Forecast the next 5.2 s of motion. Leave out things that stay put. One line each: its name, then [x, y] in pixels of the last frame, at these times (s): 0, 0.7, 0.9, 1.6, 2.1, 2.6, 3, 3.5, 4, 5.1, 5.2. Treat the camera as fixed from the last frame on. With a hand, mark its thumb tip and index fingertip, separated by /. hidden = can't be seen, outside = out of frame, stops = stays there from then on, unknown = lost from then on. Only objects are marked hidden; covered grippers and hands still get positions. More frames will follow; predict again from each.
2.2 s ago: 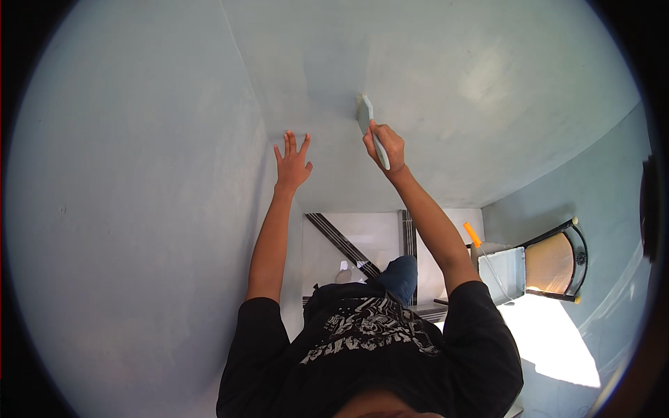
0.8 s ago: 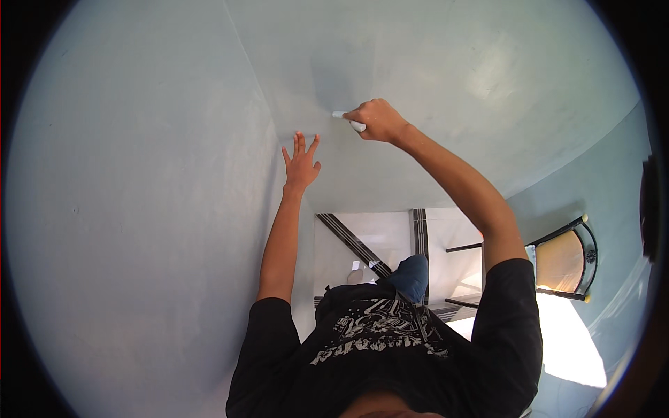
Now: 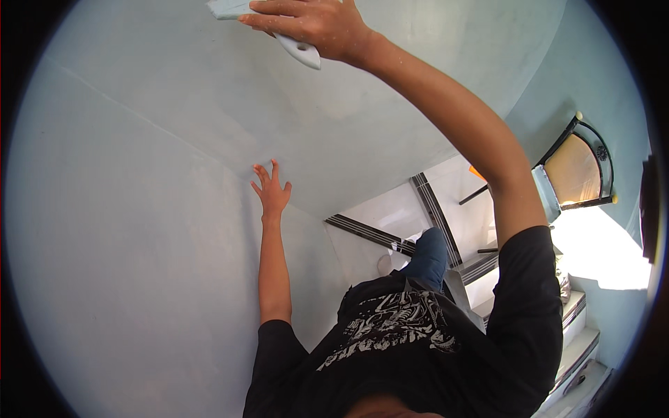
wide pale blue paintbrush: [261, 21] [379, 132] [371, 98] outside [363, 118] outside [321, 33] [357, 145] [335, 123] [397, 187] [397, 183]
left hand: [289, 182]/[273, 158] [291, 185]/[272, 160] [291, 184]/[273, 159] [291, 191]/[272, 168] [326, 253]/[311, 235] [347, 284]/[330, 272] [358, 286]/[340, 277] [350, 295]/[332, 287] [344, 287]/[329, 277] stops
right hand: [271, 20]/[260, 14] [383, 142]/[374, 137] [381, 99]/[367, 99] unknown

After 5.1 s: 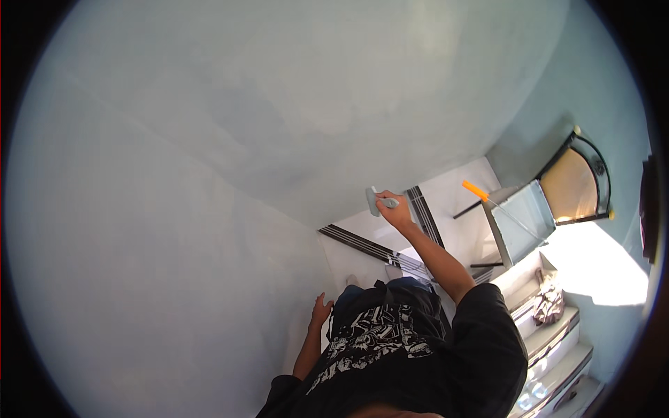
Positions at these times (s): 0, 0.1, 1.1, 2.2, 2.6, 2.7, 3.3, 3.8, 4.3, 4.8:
wide pale blue paintbrush: [378, 202] [377, 198] [552, 215] [539, 220] [534, 218] [535, 217] [537, 226] [464, 163] [271, 110] [292, 163]
left hand: [331, 301]/[320, 292] [330, 302]/[320, 294] [285, 320]/[278, 312] [279, 324]/[274, 316] [284, 322]/[279, 315] [285, 323]/[280, 316] [315, 314]/[309, 307] [317, 291]/[307, 282] [286, 286]/[271, 274] [267, 295]/[258, 285]
right hand: [371, 202]/[370, 198] [376, 197]/[375, 192] [547, 211]/[549, 211] [540, 219]/[541, 218] [534, 217]/[536, 217] [535, 215]/[537, 215] [546, 231]/[542, 229] [477, 166]/[473, 164] [278, 115]/[279, 109] [297, 168]/[297, 163]

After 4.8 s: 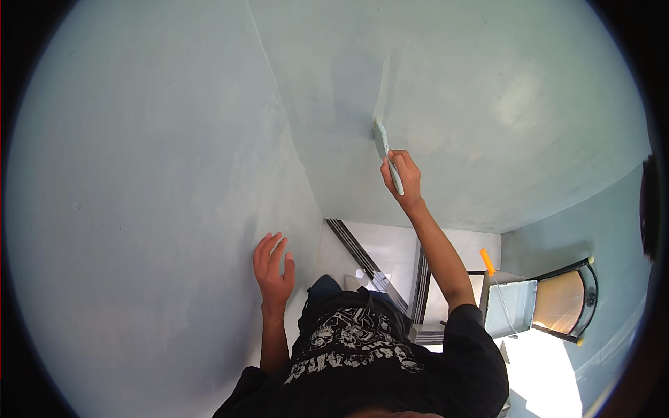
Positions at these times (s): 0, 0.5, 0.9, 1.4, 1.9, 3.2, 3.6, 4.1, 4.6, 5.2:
wide pale blue paintbrush: [386, 152] [376, 150] [381, 105] [380, 109] [373, 153] [362, 164] [360, 122] [415, 27] [381, 123] [423, 74]
right hand: [386, 159]/[390, 155] [379, 156]/[378, 150] [390, 110]/[384, 103] [376, 127]/[373, 111] [376, 158]/[370, 149] [365, 169]/[363, 163] [362, 126]/[362, 122] [403, 25]/[408, 19] [381, 124]/[387, 128] [418, 74]/[424, 79]

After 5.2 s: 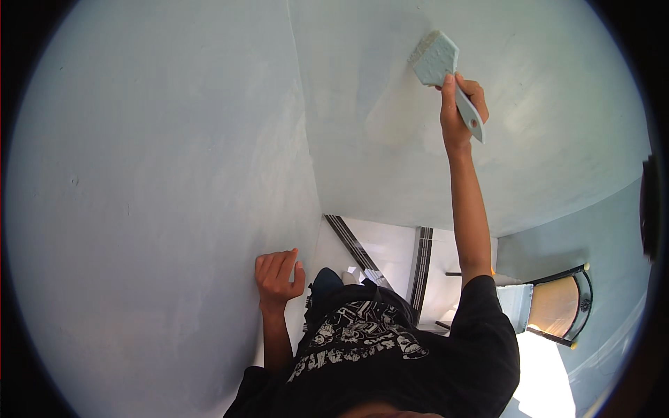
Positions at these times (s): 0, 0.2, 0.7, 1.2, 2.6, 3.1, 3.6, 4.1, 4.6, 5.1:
wide pale blue paintbrush: [447, 79] [423, 89] [374, 145] [423, 59] [392, 39] [363, 142] [403, 36] [385, 106] [384, 85] [372, 148]
right hand: [442, 79]/[448, 85] [421, 90]/[428, 97] [373, 148]/[377, 147] [415, 70]/[414, 48] [389, 35]/[396, 27] [364, 142]/[365, 135] [390, 43]/[390, 35] [380, 102]/[383, 99] [376, 84]/[380, 83] [370, 147]/[373, 151]

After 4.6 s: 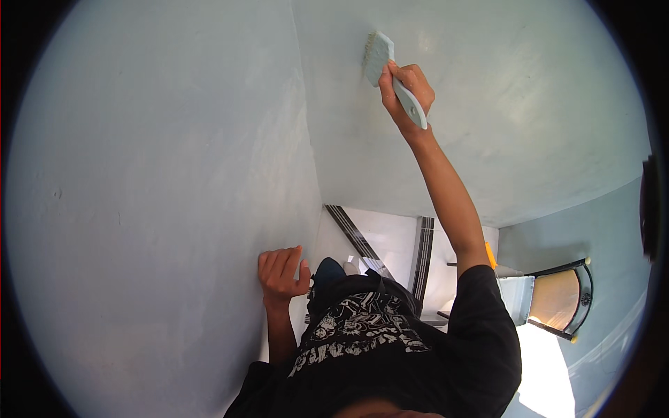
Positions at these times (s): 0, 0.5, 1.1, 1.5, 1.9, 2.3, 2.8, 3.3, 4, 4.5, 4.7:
wide pale blue paintbrush: [391, 75] [377, 140] [392, 82] [370, 140] [392, 73] [390, 140] [378, 147] [362, 53] [346, 139] [415, 27] [403, 30]
right hand: [383, 75]/[387, 74] [375, 139]/[378, 143] [386, 80]/[391, 79] [367, 138]/[369, 138] [385, 72]/[389, 71] [386, 137]/[388, 135] [376, 148]/[377, 146] [350, 66]/[345, 45] [356, 148]/[346, 136] [394, 12]/outside [413, 15]/[406, 1]

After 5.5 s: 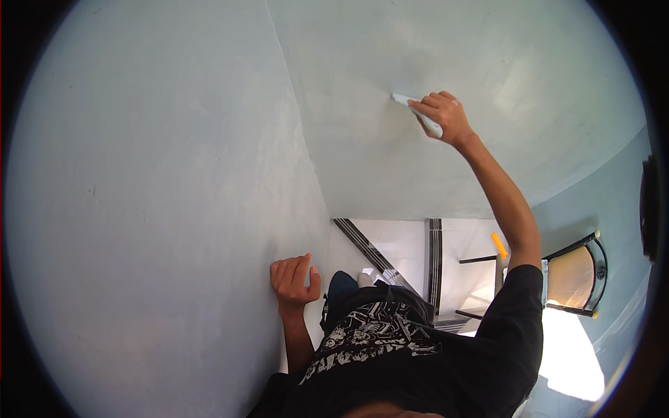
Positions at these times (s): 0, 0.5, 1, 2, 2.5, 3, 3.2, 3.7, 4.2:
wide pale blue paintbrush: [415, 109] [449, 70] [412, 151] [410, 150] [398, 169] [440, 112] [448, 94] [401, 181] [396, 177]
right hand: [422, 116]/[409, 105] [450, 71]/[442, 56] [420, 157]/[411, 150] [410, 147]/[407, 144] [401, 174]/[395, 166] [438, 114]/[435, 105] [437, 93]/[446, 90] [400, 180]/[402, 174] [400, 184]/[398, 178]

